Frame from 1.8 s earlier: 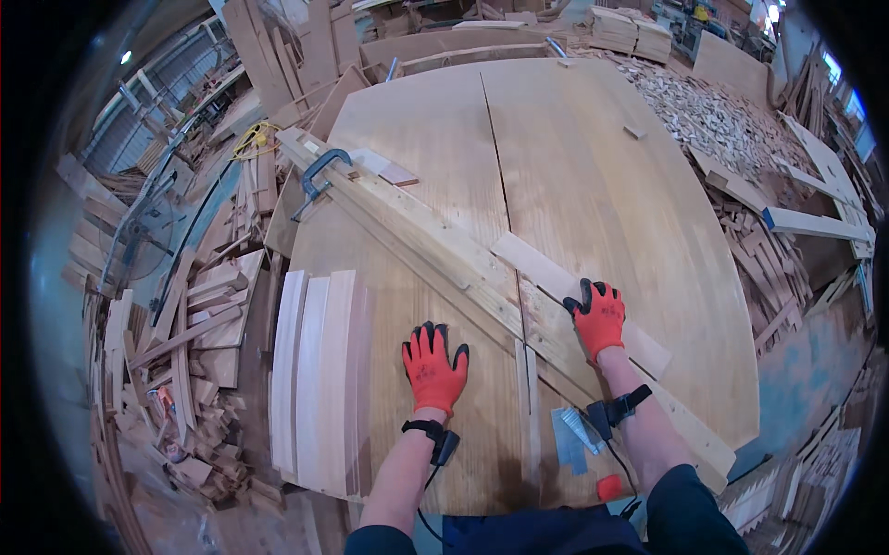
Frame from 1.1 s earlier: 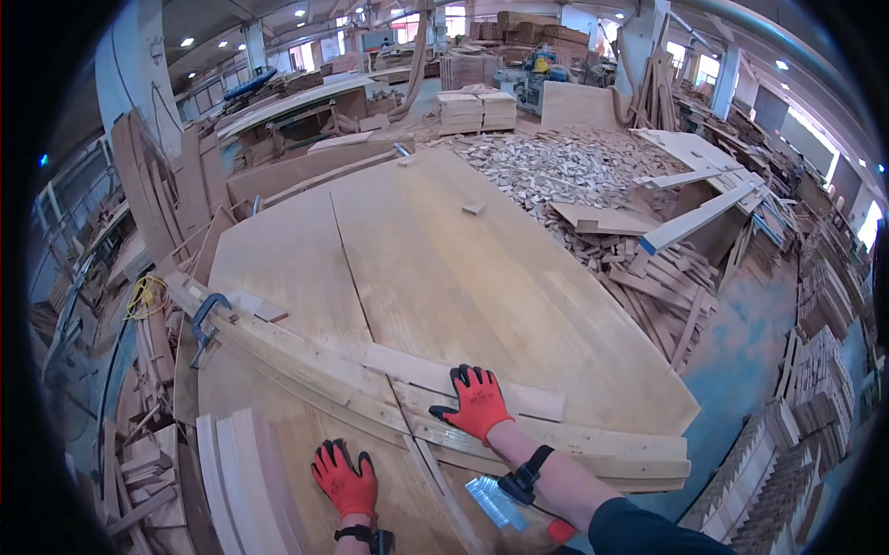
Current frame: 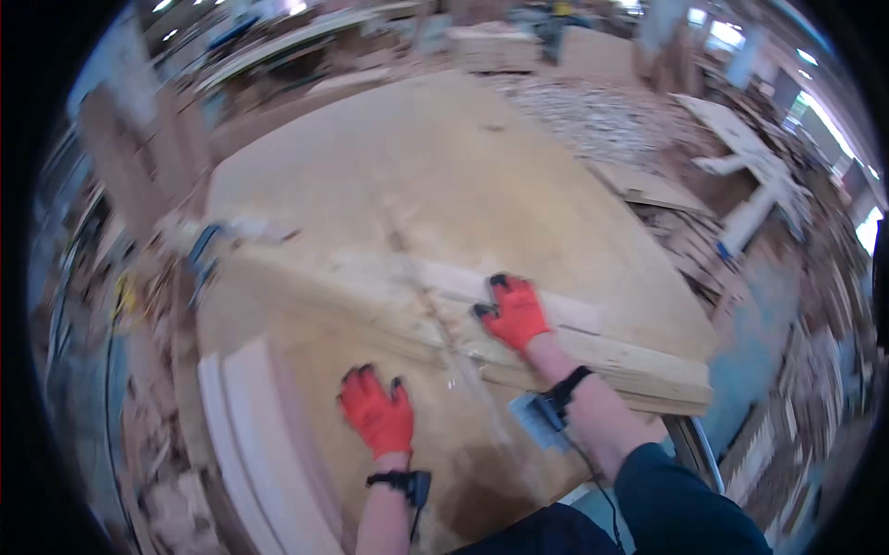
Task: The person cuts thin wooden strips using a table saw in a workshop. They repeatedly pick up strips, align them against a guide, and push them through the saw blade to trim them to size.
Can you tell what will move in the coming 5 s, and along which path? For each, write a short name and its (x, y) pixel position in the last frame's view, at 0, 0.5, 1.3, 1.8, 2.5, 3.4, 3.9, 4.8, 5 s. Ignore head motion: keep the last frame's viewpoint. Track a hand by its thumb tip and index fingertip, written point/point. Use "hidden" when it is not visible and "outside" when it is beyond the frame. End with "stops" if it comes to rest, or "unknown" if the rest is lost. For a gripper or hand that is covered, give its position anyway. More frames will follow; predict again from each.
pale thin wooden strip: (510, 296) (499, 301) (536, 352) (587, 361) (610, 380) (429, 362) (413, 359) (405, 346) (395, 324)
sliding plywood saw table with wooden guide: (420, 284) (405, 277) (451, 325) (473, 375) (473, 375) (473, 375) (473, 375) (469, 383) (457, 359)
left hand: (396, 386)/(367, 371) (390, 387)/(360, 372) (431, 461)/(396, 442) (478, 394)/(443, 374) (694, 347)/(693, 311) (425, 386)/(406, 360) (419, 381)/(396, 358) (400, 365)/(381, 348) (390, 343)/(371, 326)
right hand: (476, 312)/(492, 287) (465, 316)/(484, 287) (537, 360)/(549, 340) (619, 404)/(625, 371) (661, 433)/(672, 389) (528, 395)/(522, 363) (507, 390)/(501, 361) (569, 424)/(564, 407) (559, 411)/(555, 394)

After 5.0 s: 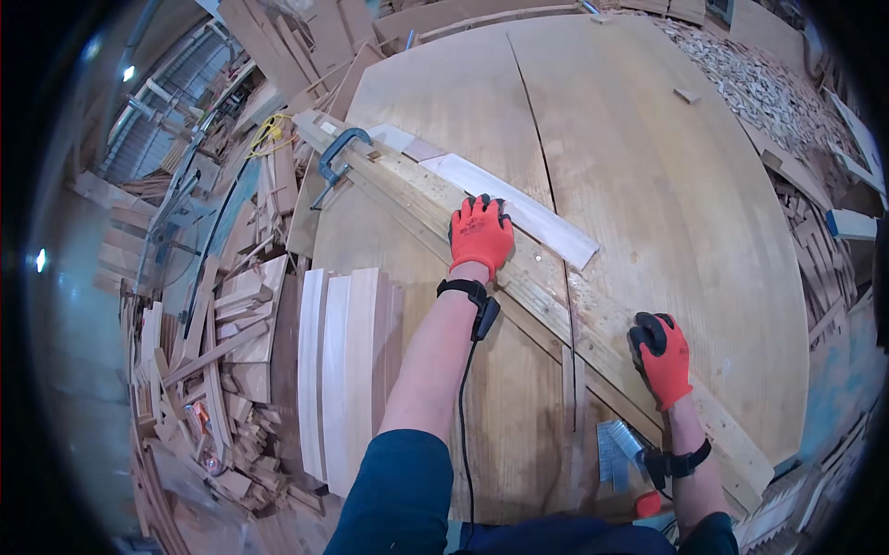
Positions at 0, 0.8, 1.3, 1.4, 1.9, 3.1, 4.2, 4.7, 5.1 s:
pale thin wooden strip: (514, 204) (502, 107) (501, 97) (501, 100) (502, 130) (512, 230) (755, 279) (758, 293) (758, 293)
pale thin wooden strip: hidden hidden hidden hidden hidden hidden (350, 356) (606, 424) (663, 349)
sliding plywood saw table with wooden guide: (563, 250) (548, 128) (546, 114) (546, 115) (555, 161) (581, 314) stops
left hand: (505, 219)/(492, 201) (500, 111)/(490, 105) (500, 101)/(491, 95) (501, 103)/(492, 96) (504, 142)/(493, 132) (403, 378)/(346, 349) (348, 417)/(308, 381) (619, 446)/(645, 393) (504, 370)/(477, 336)
right hand: (641, 340)/(644, 321) (627, 183)/(630, 171) (619, 157)/(620, 149) (620, 159)/(621, 151) (638, 225)/(641, 212) (572, 257)/(585, 218) (757, 347)/(773, 321) (642, 455)/(656, 406) (673, 390)/(690, 356)

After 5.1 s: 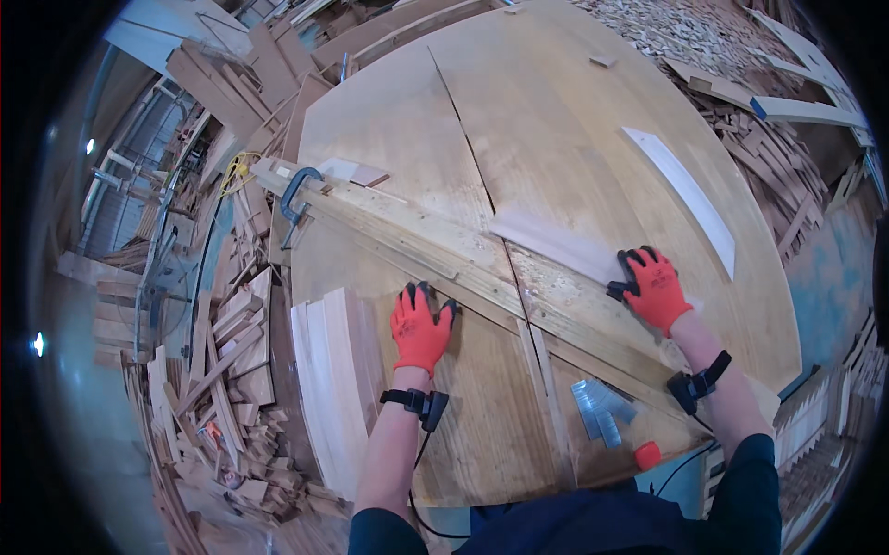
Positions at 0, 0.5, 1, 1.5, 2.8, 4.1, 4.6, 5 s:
pale thin wooden strip: (597, 259) (580, 255) (556, 206) (533, 146) (525, 146) (601, 244) (606, 258) (526, 222)
sliding plywood saw table with wooden guide: (506, 250) (502, 240) (484, 198) (468, 137) (449, 128) (476, 218) stops
left hand: (452, 308)/(424, 282) (443, 306)/(416, 286) (430, 261)/(405, 245) (422, 194)/(400, 185) (414, 191)/(394, 184) (487, 228)/(458, 215) (609, 170)/(579, 108) (475, 253)/(460, 224)
right hand: (620, 296)/(628, 260) (601, 280)/(607, 251) (579, 233)/(586, 207) (559, 165)/(563, 144) (528, 160)/(539, 148) (655, 310)/(670, 268) (654, 323)/(671, 284) (588, 280)/(599, 244)

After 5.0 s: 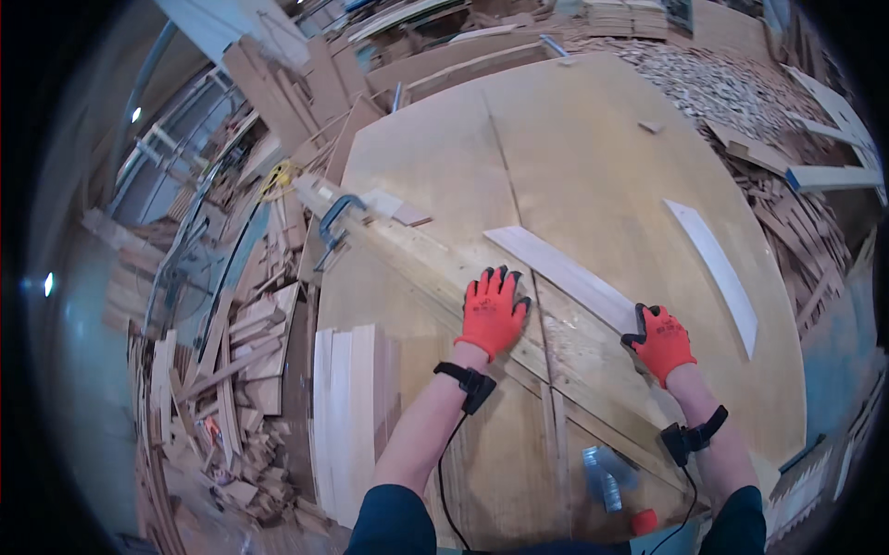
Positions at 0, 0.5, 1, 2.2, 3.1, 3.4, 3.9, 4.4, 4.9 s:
pale thin wooden strip: (576, 279) (502, 256) (489, 249) (479, 153) (477, 152) (483, 169) (492, 214) (490, 229) (498, 229)
sliding plywood saw table with wooden guide: (532, 275) (532, 275) (532, 275) (508, 157) (508, 148) (522, 172) (542, 242) (556, 278) (556, 278)
small wooden offcut: hidden hidden hidden (527, 167) (527, 167) (527, 167) (527, 167) (562, 268) hidden
left hand: (524, 305)/(512, 272) (501, 287)/(489, 264) (487, 275)/(476, 257) (478, 156)/(471, 150) (479, 155)/(471, 147) (485, 173)/(477, 164) (498, 229)/(483, 214) (506, 256)/(492, 239) (407, 362)/(362, 332)
right hand: (629, 344)/(644, 309) (567, 305)/(567, 279) (559, 299)/(563, 276) (566, 199)/(577, 188) (560, 186)/(572, 181) (574, 215)/(586, 207) (592, 246)/(603, 235) (571, 277)/(576, 259) (529, 258)/(538, 228)

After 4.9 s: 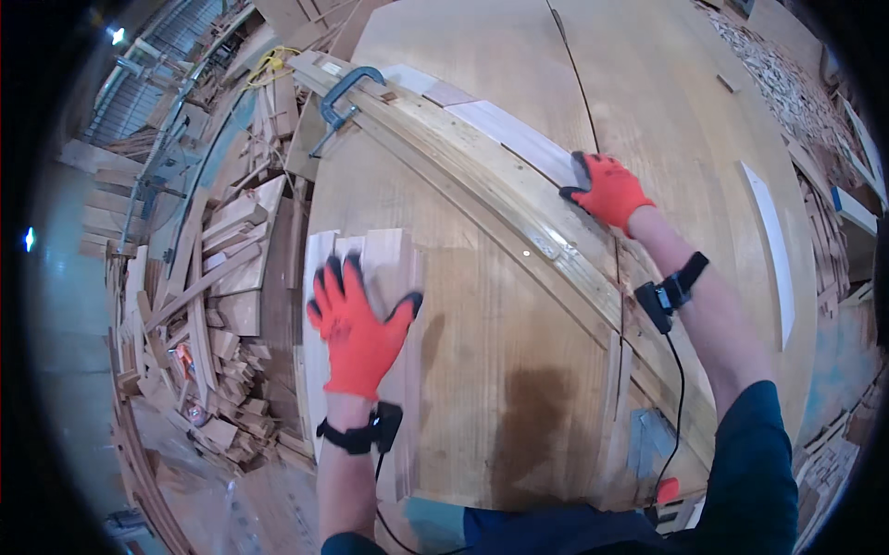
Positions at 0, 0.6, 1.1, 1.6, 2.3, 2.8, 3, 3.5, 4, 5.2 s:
pale thin wooden strip: (525, 143) (540, 151) (733, 231) (733, 218) (741, 233) stops
pinkish thin wooden strip: hidden hidden (349, 309) (342, 331) (691, 247) (658, 263) (661, 269) (649, 265) (646, 272) (650, 295)
sliding plywood saw table with wooden guide: (607, 201) (607, 201) (607, 201) (607, 201) (607, 201) (607, 201) (604, 236) (589, 236) (586, 238) (593, 256)
left hand: (408, 301)/(351, 258) (392, 359)/(335, 315) (369, 350)/(344, 325) (355, 345)/(339, 335) (572, 261)/(560, 211) (502, 286)/(477, 257) (502, 283)/(478, 256) (495, 269)/(473, 244) (498, 263)/(476, 240) (505, 292)/(484, 268)
right hand: (571, 187)/(585, 154) (608, 208)/(613, 179) (754, 309)/(776, 281) (763, 291)/(787, 261) (709, 302)/(720, 266) (677, 305)/(695, 277) (680, 310)/(698, 280) (663, 308)/(679, 281) (649, 301)/(663, 283) (649, 319)/(668, 301)

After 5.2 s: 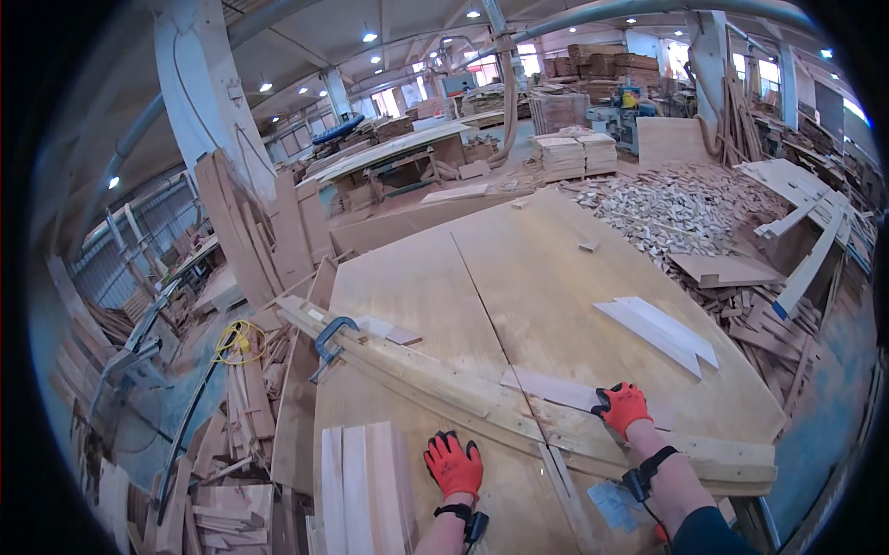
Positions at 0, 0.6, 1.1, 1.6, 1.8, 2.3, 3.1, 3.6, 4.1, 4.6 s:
pinkish thin wooden strip: (586, 398) (627, 471) (669, 485) (687, 491) (688, 499) (606, 487) (532, 490) (515, 459) (492, 389) (475, 341)
sliding plywood saw table with wooden guide: (521, 388) (560, 470) (599, 519) (599, 519) (599, 519) (599, 519) (599, 519) (579, 498) (547, 417) (522, 360)
small wooden offcut: (508, 377) (508, 377) (512, 479) (603, 549) (750, 429) hidden hidden hidden hidden hidden
left hand: (472, 447)/(449, 435) (492, 536)/(467, 522) (552, 515)/(529, 497) outside/(637, 545) (756, 481)/(753, 457) (562, 546)/(548, 523) (528, 513)/(517, 494) (504, 482)/(492, 462) (487, 408)/(477, 394) (477, 357)/(468, 348)
right hand: (596, 413)/(604, 393) (647, 479)/(661, 456) (712, 507)/(717, 473) (735, 527)/(748, 492) (728, 531)/(739, 496) (667, 527)/(674, 490) (624, 515)/(611, 491) (640, 532)/(644, 507) (613, 453)/(615, 437) (591, 389)/(589, 377)

